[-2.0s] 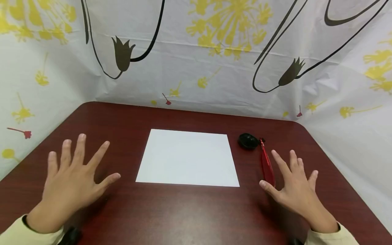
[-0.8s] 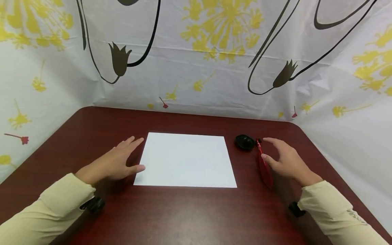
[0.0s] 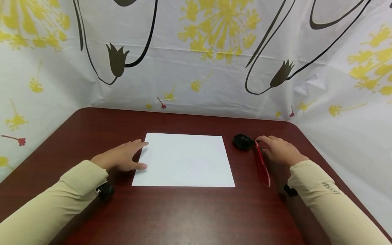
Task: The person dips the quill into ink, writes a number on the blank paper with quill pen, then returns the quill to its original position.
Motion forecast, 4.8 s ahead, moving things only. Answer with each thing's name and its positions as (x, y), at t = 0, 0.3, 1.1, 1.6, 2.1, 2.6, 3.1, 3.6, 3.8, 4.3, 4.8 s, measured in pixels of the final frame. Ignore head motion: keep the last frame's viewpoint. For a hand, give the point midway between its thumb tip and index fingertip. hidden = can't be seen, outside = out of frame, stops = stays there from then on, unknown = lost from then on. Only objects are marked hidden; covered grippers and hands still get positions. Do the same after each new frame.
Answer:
red feather quill pen: (262, 164) (262, 164) (262, 164) (262, 165) (262, 165) (262, 162) (260, 157) (262, 151) (263, 150) (264, 147) (265, 141)
right hand: (264, 146) (264, 147) (261, 150) (260, 151) (262, 150) (264, 150) (264, 147) (260, 144) (259, 143) (256, 140) (254, 136)

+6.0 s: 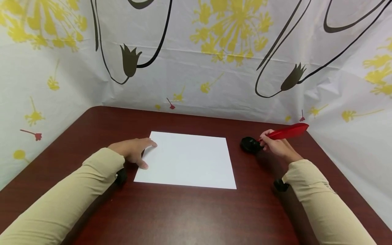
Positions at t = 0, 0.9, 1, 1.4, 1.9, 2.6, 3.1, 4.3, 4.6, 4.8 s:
red feather quill pen: (283, 133) (276, 133) (276, 133) (278, 132) (273, 129) (254, 126) (240, 125) (217, 126) (214, 125) (211, 125)
right hand: (265, 137) (260, 139) (260, 138) (259, 134) (251, 131) (233, 131) (221, 131) (202, 131) (199, 131) (197, 131)

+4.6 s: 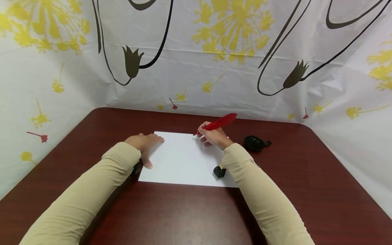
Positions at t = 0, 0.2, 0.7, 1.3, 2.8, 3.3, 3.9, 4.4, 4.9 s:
red feather quill pen: (216, 125) (214, 125) (209, 126) stops
left hand: (162, 154) (161, 154) (162, 153) (164, 153) (172, 151) unknown
right hand: (202, 131) (200, 130) (196, 131) (196, 132) (195, 131) (195, 132) stops

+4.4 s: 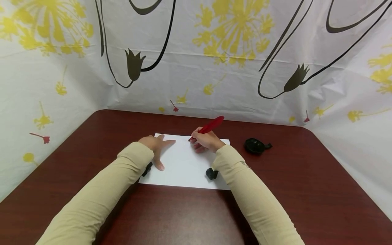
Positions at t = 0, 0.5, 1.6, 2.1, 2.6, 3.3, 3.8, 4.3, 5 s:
red feather quill pen: (208, 128) (209, 128) (209, 130) (209, 132) (209, 135) (211, 138) (212, 140) (214, 144) (215, 148)
right hand: (195, 135) (196, 137) (195, 140) (195, 142) (195, 146) (196, 151) (197, 155) (198, 160) (200, 164)

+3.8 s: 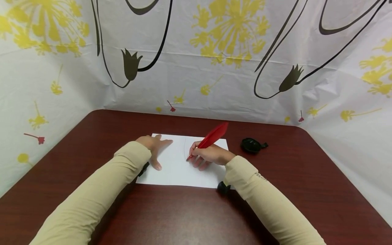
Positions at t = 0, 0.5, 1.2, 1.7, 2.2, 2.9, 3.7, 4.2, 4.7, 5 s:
red feather quill pen: (209, 140) (211, 143) (213, 147) (216, 152) (219, 155) (226, 155) (232, 152) (231, 147) (230, 144) (229, 140)
right hand: (194, 155) (196, 159) (198, 163) (201, 168) (205, 172) (212, 174) (218, 171) (218, 166) (218, 161) (217, 158)

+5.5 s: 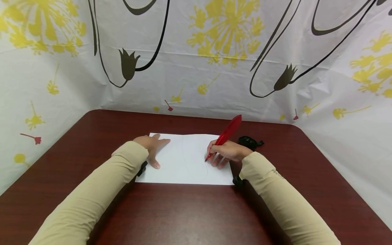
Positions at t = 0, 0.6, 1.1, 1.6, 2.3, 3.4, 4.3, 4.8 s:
red feather quill pen: (224, 137) (222, 134) (220, 133) (216, 133) (211, 134) (205, 135) stops
right hand: (213, 153) (210, 150) (207, 148) (202, 147) (198, 149) (193, 151) unknown

